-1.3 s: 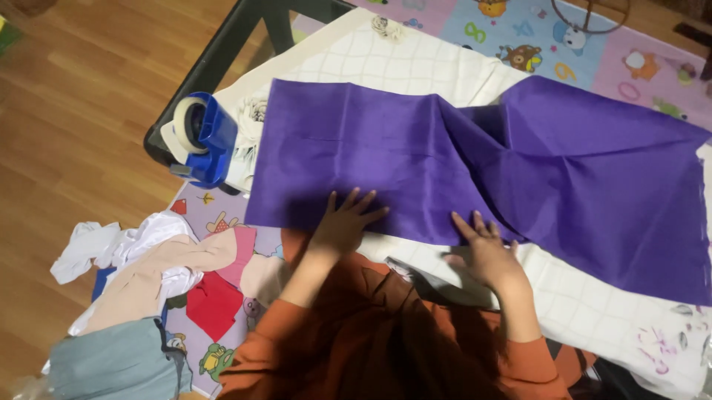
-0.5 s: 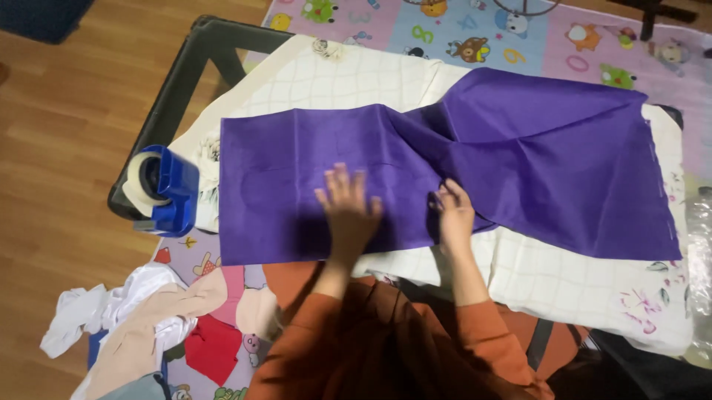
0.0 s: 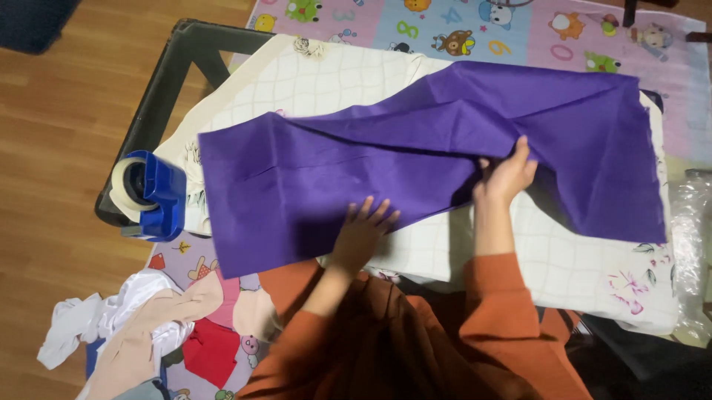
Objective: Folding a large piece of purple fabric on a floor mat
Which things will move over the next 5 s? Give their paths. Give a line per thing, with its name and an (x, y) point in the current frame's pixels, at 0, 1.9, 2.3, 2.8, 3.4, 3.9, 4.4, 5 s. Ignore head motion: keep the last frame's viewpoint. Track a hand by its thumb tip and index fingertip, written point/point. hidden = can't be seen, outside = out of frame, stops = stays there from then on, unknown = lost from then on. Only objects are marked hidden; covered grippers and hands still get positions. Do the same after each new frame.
purple fabric: (434, 161) (390, 168) (398, 173) (440, 196) (423, 186) (424, 170) stops
left hand: (380, 232)/(397, 214) (425, 226)/(424, 214) (390, 220)/(400, 238) (416, 244)/(417, 275) (511, 232)/(521, 199) (491, 226)/(501, 205) (487, 226)/(505, 197) (476, 222)/(503, 198)
right hand: (524, 132)/(521, 142) (453, 195)/(447, 194) (471, 205)/(474, 211) (573, 324)/(615, 331) (633, 201)/(642, 167) (542, 133)/(544, 115) (559, 195)/(565, 185) outside

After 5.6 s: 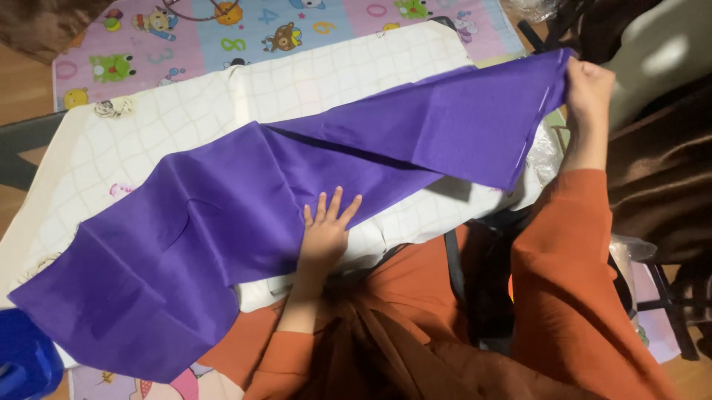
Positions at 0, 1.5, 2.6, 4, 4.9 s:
purple fabric: (289, 194) (277, 188) (284, 172) (246, 211) (242, 221)
left hand: (343, 231)/(356, 198) (372, 223)/(386, 196) (378, 233)/(379, 200) (410, 217)/(402, 191) (421, 231)/(418, 193)
right hand: (564, 61)/(560, 72) (456, 141)/(453, 119) (491, 128)/(513, 113) (451, 189)/(434, 168) (456, 154)/(462, 154)

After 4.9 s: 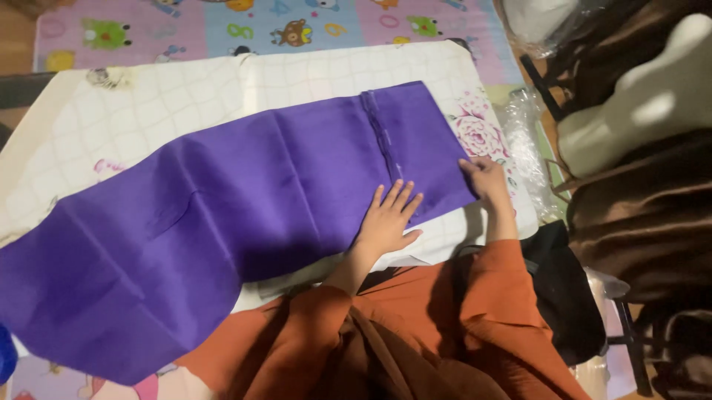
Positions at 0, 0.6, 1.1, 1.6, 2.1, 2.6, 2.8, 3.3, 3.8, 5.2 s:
purple fabric: (239, 206) (268, 186) (289, 185) (286, 186) (288, 188) (284, 193) (290, 189) (292, 193) (248, 205) (245, 205)
left hand: (419, 233)/(420, 196) (431, 243)/(433, 216) (454, 213)/(459, 191) (450, 212)/(454, 191) (450, 212)/(454, 191) (450, 212)/(456, 191) (448, 211)/(455, 192) (399, 212)/(392, 193) (350, 195)/(346, 183) (390, 230)/(378, 201)
right hand: (457, 164)/(462, 165) (494, 191)/(498, 193) (469, 176)/(473, 154) (448, 129)/(446, 107) (458, 126)/(473, 110) (499, 209)/(524, 198) (509, 213)/(535, 210) (512, 203)/(522, 199) (377, 256)/(370, 232) (406, 183)/(410, 159)

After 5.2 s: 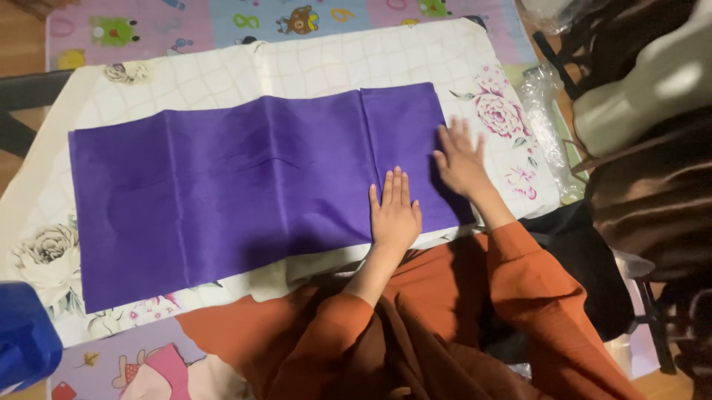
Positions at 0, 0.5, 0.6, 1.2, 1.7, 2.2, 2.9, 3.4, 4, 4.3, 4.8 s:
purple fabric: (273, 183) (265, 188) (265, 185) (260, 184) (278, 181) (238, 187) (233, 189) (232, 191) (227, 192) (224, 197) (220, 195)
left hand: (417, 203)/(404, 175) (416, 203)/(402, 174) (415, 201)/(402, 173) (412, 201)/(401, 172) (409, 210)/(404, 192) (372, 256)/(357, 230) (399, 272)/(389, 260) (313, 234)/(290, 225) (291, 222)/(275, 222) (304, 222)/(277, 207) (324, 224)/(307, 197)
right hand: (432, 155)/(435, 130) (373, 143)/(359, 121) (371, 133)/(359, 110) (426, 142)/(438, 112) (453, 181)/(465, 170) (356, 196)/(360, 164) (357, 209)/(368, 179) (358, 207)/(368, 174) (340, 215)/(349, 178) (336, 214)/(339, 180) (309, 209)/(292, 185)

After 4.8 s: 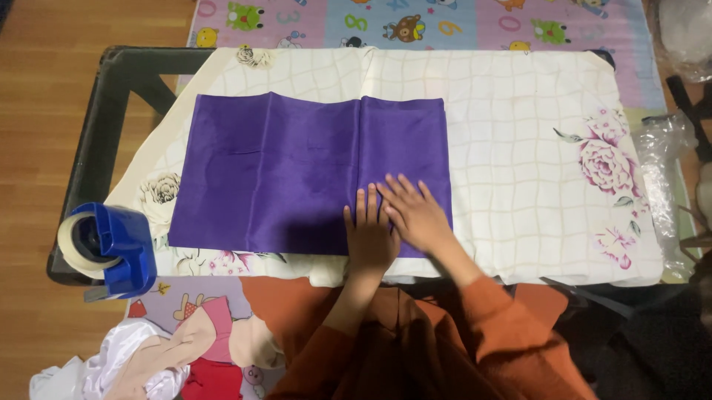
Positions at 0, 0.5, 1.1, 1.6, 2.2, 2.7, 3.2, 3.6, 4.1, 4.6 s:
purple fabric: (315, 176) (318, 177) (322, 180) (433, 144) (393, 139) (373, 167) (371, 164) (367, 156) (377, 166) (379, 165)
left hand: (396, 225)/(388, 197) (400, 221)/(389, 193) (391, 261)/(384, 211) (386, 179)/(394, 171) (394, 193)/(385, 181) (324, 249)/(307, 233) (311, 228)/(295, 232) (341, 212)/(322, 186) (358, 210)/(324, 185) (358, 214)/(326, 187)
right hand: (388, 208)/(378, 182) (427, 133)/(438, 110) (439, 194)/(436, 184) (526, 151)/(519, 133) (417, 137)/(418, 106) (370, 177)/(376, 152) (371, 186)/(382, 160) (322, 204)/(302, 185) (326, 132)/(318, 111) (298, 145)/(284, 124)

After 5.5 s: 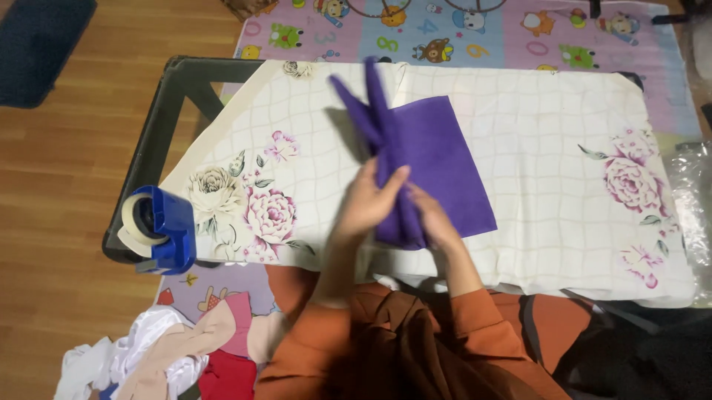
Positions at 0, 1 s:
purple fabric: (417, 167) (456, 163)
left hand: (412, 172)/(397, 160) (432, 199)/(429, 197)
right hand: (410, 195)/(403, 179) (509, 187)/(496, 184)

